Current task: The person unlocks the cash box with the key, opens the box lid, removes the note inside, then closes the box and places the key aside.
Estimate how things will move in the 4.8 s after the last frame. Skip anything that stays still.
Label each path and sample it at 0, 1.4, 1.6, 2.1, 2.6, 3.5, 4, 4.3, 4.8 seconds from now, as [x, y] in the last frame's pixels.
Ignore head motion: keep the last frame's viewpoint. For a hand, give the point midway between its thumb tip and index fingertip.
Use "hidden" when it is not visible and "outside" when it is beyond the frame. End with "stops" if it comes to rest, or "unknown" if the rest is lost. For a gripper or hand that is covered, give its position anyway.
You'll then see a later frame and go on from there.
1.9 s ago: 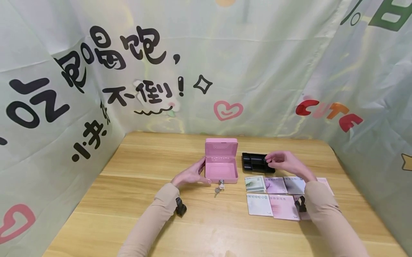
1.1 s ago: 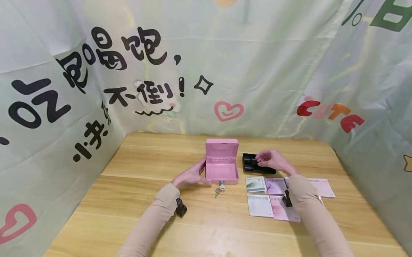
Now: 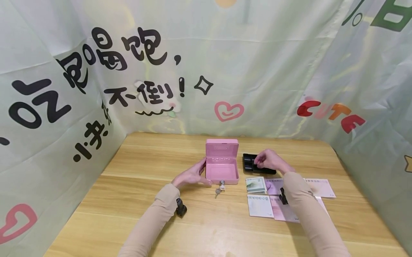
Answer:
black plastic coin tray: [258, 164] [254, 165] [252, 166] [242, 169] [231, 168] [220, 168] stops
right hand: [261, 167] [256, 167] [254, 169] [244, 171] [233, 170] [224, 169] stops

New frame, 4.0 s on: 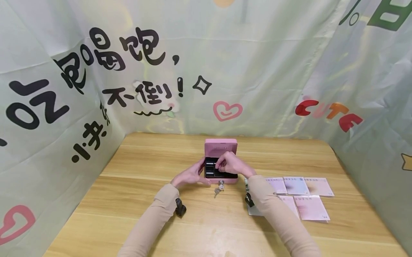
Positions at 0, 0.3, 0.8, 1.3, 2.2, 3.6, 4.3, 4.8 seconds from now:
pink metal cash box: [220, 160] [220, 160] [220, 160] [220, 160] [221, 160] [220, 167] [216, 168] [207, 167]
left hand: [215, 170] [214, 169] [214, 169] [214, 169] [209, 149] [210, 163] [205, 169] [200, 166]
right hand: [223, 170] [223, 170] [223, 170] [221, 170] [239, 147] [240, 163] [236, 169] [228, 167]

